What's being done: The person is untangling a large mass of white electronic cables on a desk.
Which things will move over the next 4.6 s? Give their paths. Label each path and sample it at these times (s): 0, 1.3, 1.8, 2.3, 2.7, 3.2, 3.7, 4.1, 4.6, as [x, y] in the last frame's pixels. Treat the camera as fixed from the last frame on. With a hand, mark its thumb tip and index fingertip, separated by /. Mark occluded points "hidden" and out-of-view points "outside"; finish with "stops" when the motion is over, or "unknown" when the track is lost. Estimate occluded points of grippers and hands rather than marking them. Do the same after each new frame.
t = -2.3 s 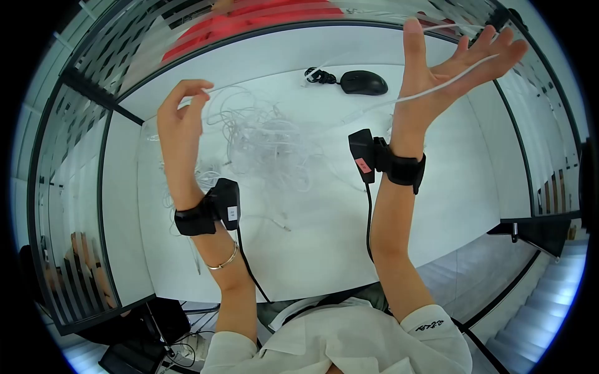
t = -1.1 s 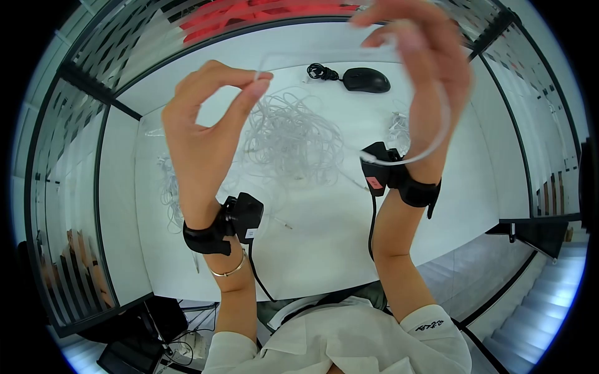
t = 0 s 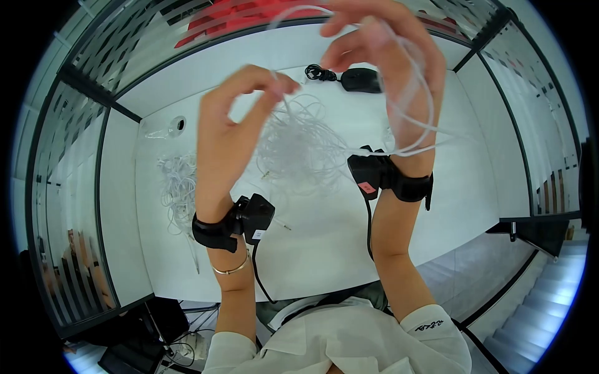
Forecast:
large tangle of white cables: [299, 145] [319, 158] [295, 160] [259, 157] [256, 145] [274, 171] [278, 168] [290, 171] [262, 124]
left hand: [279, 88]/[284, 89] [319, 143]/[327, 122] [197, 113]/[198, 114] [97, 140]/[96, 117] [80, 187]/[75, 179] [119, 127]/[122, 115] [204, 114]/[203, 96] [332, 160]/[326, 161] [204, 79]/[217, 83]
right hand: [357, 19]/outside [518, 68]/[493, 32] [493, 63]/[512, 64] [420, 38]/[433, 24] [462, 51]/[472, 43] [460, 45]/[437, 28] [456, 35]/[417, 20] [500, 58]/[472, 28] [346, 96]/[322, 70]

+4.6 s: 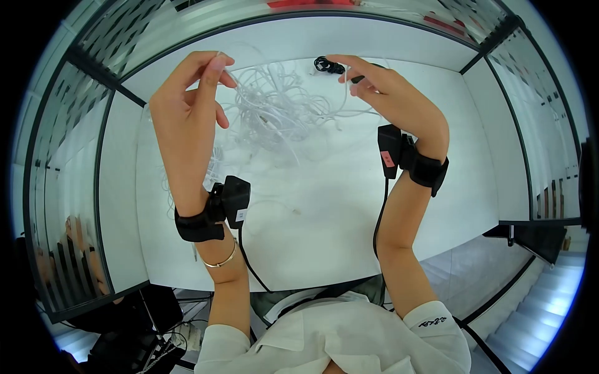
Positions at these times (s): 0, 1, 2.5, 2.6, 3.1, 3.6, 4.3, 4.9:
large tangle of white cables: [271, 108] [258, 131] [282, 105] [282, 103] [257, 89] [285, 85] [322, 97] [281, 102]
left hand: [217, 56]/[229, 63] [238, 69]/[238, 69] [241, 72]/[238, 71] [228, 68]/[224, 69] [127, 81]/[136, 78] [108, 114]/[116, 107] [314, 113]/[310, 74] [236, 81]/[224, 86]
right hand: [355, 86]/[334, 60] [244, 112]/[252, 107] [282, 83]/[283, 68] [287, 78]/[290, 68] [383, 25]/[372, 30] [439, 40]/[430, 38] [420, 15]/outside [424, 36]/[418, 25]

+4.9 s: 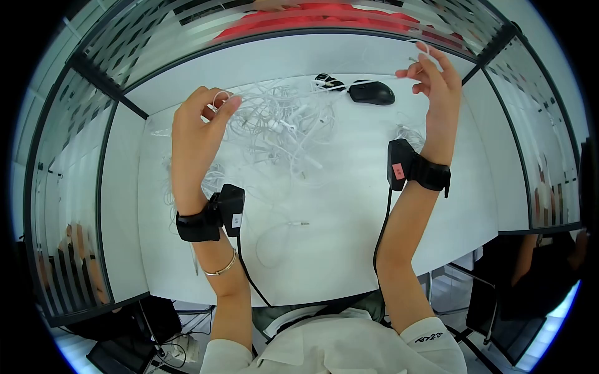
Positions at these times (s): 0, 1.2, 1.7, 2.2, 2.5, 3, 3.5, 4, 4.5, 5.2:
large tangle of white cables: [283, 122] [281, 146] [272, 142] [281, 152] [286, 132] [295, 127] [287, 145] [280, 146] [299, 120] [292, 145]
left hand: [239, 100]/[227, 104] [253, 118]/[251, 103] [242, 111]/[236, 103] [259, 118]/[253, 110] [247, 109]/[239, 102] [230, 104]/[232, 91] [246, 95]/[251, 101] [147, 86]/[171, 88] [118, 106]/[136, 106] [163, 83]/[183, 84]
right hand: [423, 53]/[417, 42] [272, 114]/[277, 108] [289, 121]/[305, 126] [275, 120]/[280, 113] [306, 68]/[304, 71] [320, 51]/[311, 60] [276, 103]/[278, 95] [288, 129]/[290, 113] [321, 76]/[324, 74] [323, 108]/[321, 106]

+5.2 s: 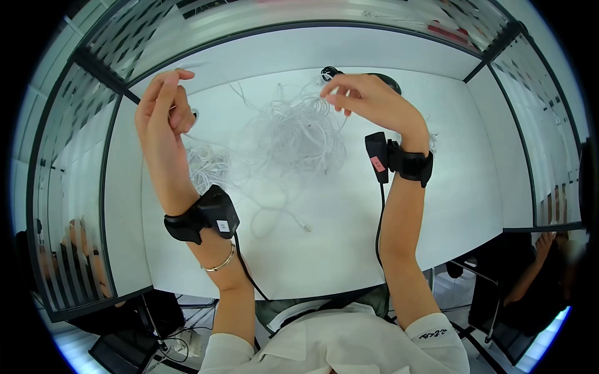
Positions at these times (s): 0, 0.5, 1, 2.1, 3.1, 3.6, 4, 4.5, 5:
large tangle of white cables: [299, 136] [300, 133] [300, 132] [285, 136] [288, 146] [290, 142] [283, 144] stops
left hand: [170, 73]/[190, 74] [170, 79]/[186, 54] [213, 87]/[210, 75] [235, 100]/[243, 96] [266, 108]/[262, 113] [262, 123]/[254, 122] [237, 92]/[226, 115] [215, 107]/[229, 106] [215, 114]/[227, 113]
right hand: [330, 100]/[328, 97] [313, 106]/[305, 86] [313, 85]/[316, 92] [319, 122]/[320, 118] [317, 107]/[314, 106] [316, 99]/[317, 98] [331, 112]/[337, 114] [324, 124]/[324, 123] [307, 128]/[312, 123]

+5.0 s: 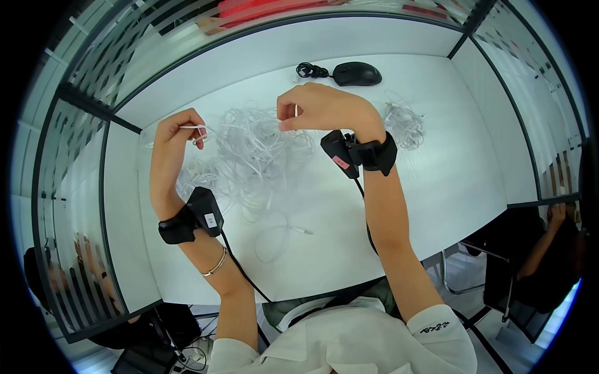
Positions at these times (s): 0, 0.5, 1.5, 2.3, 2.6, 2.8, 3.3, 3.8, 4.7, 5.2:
large tangle of white cables: [257, 148] [257, 148] [278, 132] [287, 129] [291, 127] [287, 127] [293, 127] [293, 127] [284, 119] [257, 111]
left hand: [191, 128]/[202, 126] [181, 137]/[176, 137] [226, 160]/[241, 141] [263, 168]/[260, 129] [254, 156]/[265, 118] [243, 148]/[260, 120] [259, 158]/[272, 136] [267, 141]/[265, 133] [265, 128]/[261, 123] [245, 104]/[240, 111]
right hand: [281, 128]/[288, 122] [278, 111]/[281, 105] [320, 64]/[323, 66] [336, 80]/[337, 79] [345, 83]/[343, 81] [345, 85]/[345, 86] [333, 83]/[339, 82] [317, 76]/[332, 77] [283, 67]/[278, 38] [278, 86]/[275, 82]

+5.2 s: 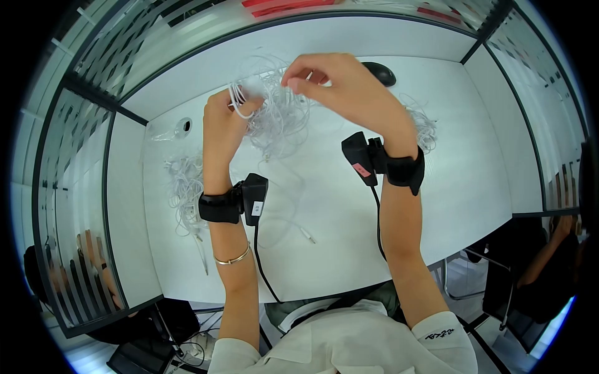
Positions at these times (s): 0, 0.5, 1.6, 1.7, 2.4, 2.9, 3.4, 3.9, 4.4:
large tangle of white cables: [271, 108] [270, 105] [260, 115] [259, 115] [293, 151] [283, 144] [282, 151] [276, 161] [285, 150]
left hand: [258, 100]/[252, 107] [256, 93]/[252, 94] [231, 113]/[229, 110] [226, 112]/[225, 109] [296, 179]/[299, 163] [298, 180]/[295, 177] [242, 170]/[250, 163] [205, 170]/[213, 167] [329, 199]/[346, 182]
right hand: [295, 84]/[292, 79] [288, 98]/[294, 92] [308, 96]/[311, 89] [300, 122]/[305, 109] [318, 162]/[313, 171] [325, 180]/[320, 166] [365, 133]/[364, 129] [449, 118]/[443, 116] [512, 152]/[505, 130]

